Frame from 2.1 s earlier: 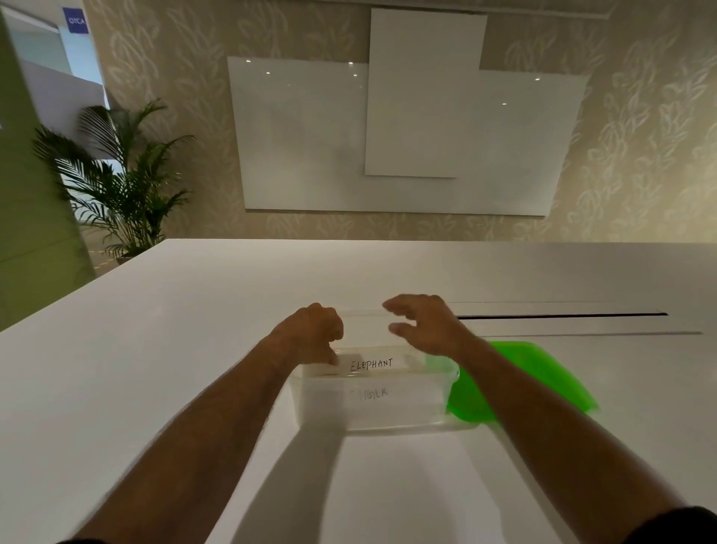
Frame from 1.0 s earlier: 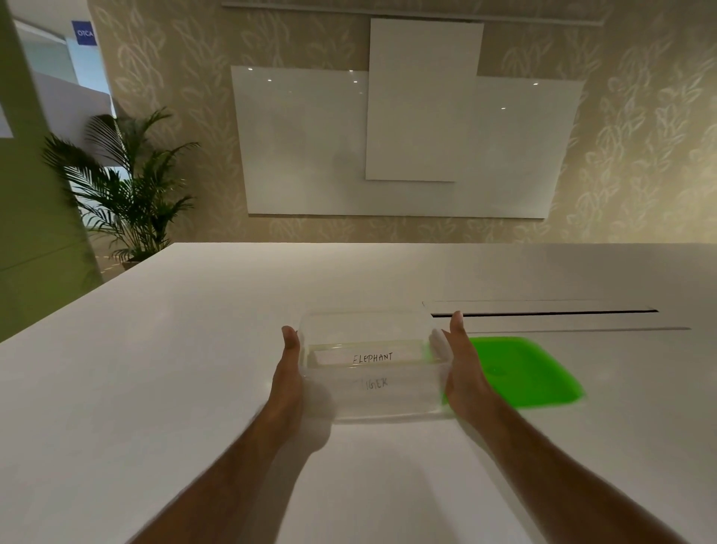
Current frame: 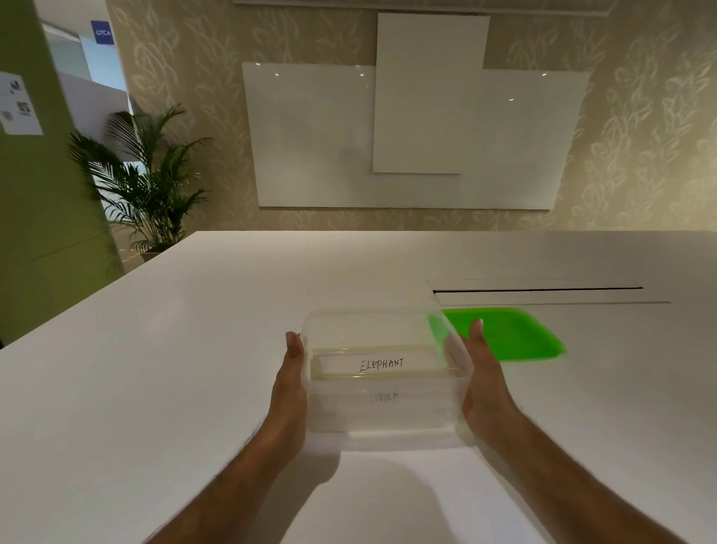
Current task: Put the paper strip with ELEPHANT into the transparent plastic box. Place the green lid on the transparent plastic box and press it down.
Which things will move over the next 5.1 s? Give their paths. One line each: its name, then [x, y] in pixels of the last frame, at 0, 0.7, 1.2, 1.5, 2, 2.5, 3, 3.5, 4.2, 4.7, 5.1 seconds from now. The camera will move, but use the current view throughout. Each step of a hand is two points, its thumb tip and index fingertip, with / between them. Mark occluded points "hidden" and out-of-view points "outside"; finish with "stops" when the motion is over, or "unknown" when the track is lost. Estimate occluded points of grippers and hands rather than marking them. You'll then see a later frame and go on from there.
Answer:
transparent plastic box: [385, 374] [371, 388] [373, 396] stops
green plastic lid: [500, 333] [500, 333] [500, 333] [500, 333] [500, 333] [500, 333] [523, 327] [583, 293] [518, 325] [380, 275] [376, 302]
left hand: [290, 334]/[317, 329] [274, 348]/[315, 353] [386, 348]/[344, 293] [504, 345]/[456, 287] [556, 357]/[493, 307] [516, 338]/[442, 328] [536, 317]/[454, 309] [540, 266]/[485, 254] [452, 275]/[456, 285] [421, 319]/[408, 292] [321, 293]/[325, 300]
right hand: [473, 322]/[436, 326] [458, 339]/[431, 347] [475, 334]/[481, 311] [518, 341]/[532, 303] [561, 345]/[576, 311] [554, 335]/[557, 346] [574, 347]/[580, 334] [647, 262]/[656, 239] [536, 258]/[548, 237] [434, 295]/[440, 282] [444, 306]/[437, 294]

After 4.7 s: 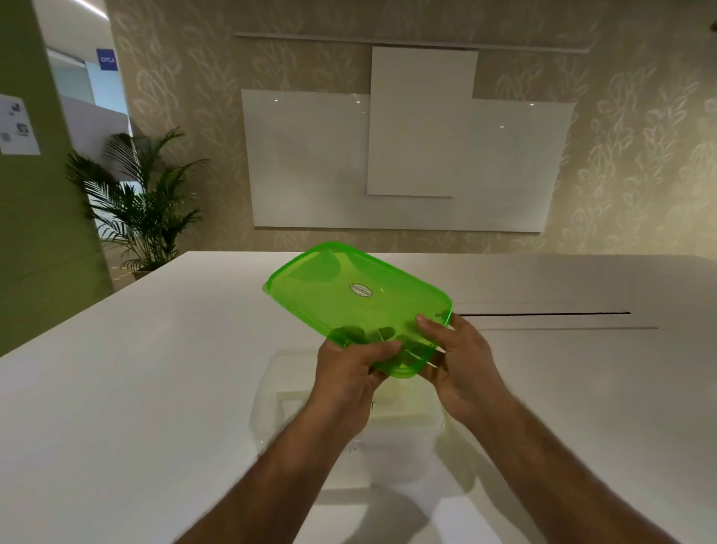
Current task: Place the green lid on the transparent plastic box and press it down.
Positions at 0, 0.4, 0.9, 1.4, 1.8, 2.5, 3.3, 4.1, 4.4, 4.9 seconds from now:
transparent plastic box: [358, 432] [358, 432] [358, 432] [358, 432] [358, 432] [358, 432] [358, 432] [346, 442] stops
green plastic lid: [360, 303] [356, 330] [352, 363] [347, 383] stops
left hand: [400, 349]/[388, 321] [298, 322]/[303, 329] [272, 340]/[281, 343] [269, 363]/[276, 381] [270, 364]/[276, 366] [270, 356]/[284, 358] [273, 355]/[269, 372] [290, 324]/[277, 353] [292, 329]/[283, 352] [280, 347]/[277, 350]
right hand: [414, 324]/[422, 310] [425, 334]/[418, 322] [415, 346]/[410, 335] [406, 366]/[401, 360] [413, 357]/[407, 366] [413, 353]/[402, 357] [412, 342]/[401, 355] [401, 341]/[403, 362] stops

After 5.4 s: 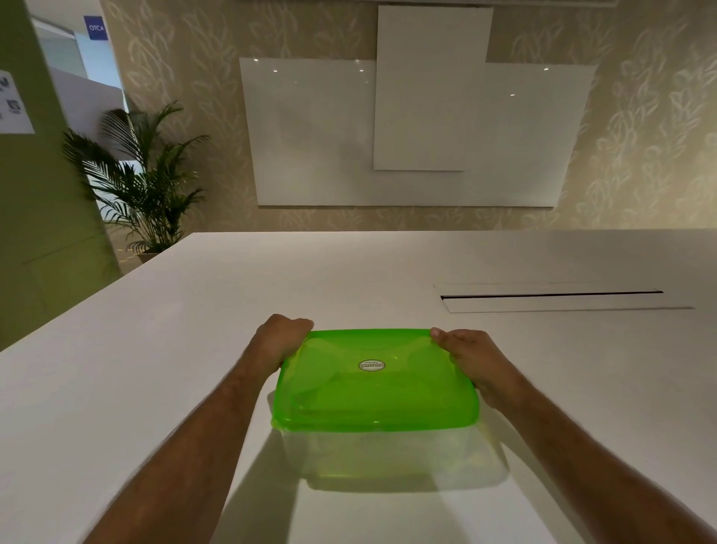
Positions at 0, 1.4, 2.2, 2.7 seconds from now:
left hand: [310, 323]/[303, 339] [300, 415]/[283, 387] [339, 356]/[315, 313] [356, 361]/[341, 330]
right hand: [430, 330]/[433, 355] [454, 393]/[444, 385] [398, 341]/[421, 304] [365, 363]/[383, 327]

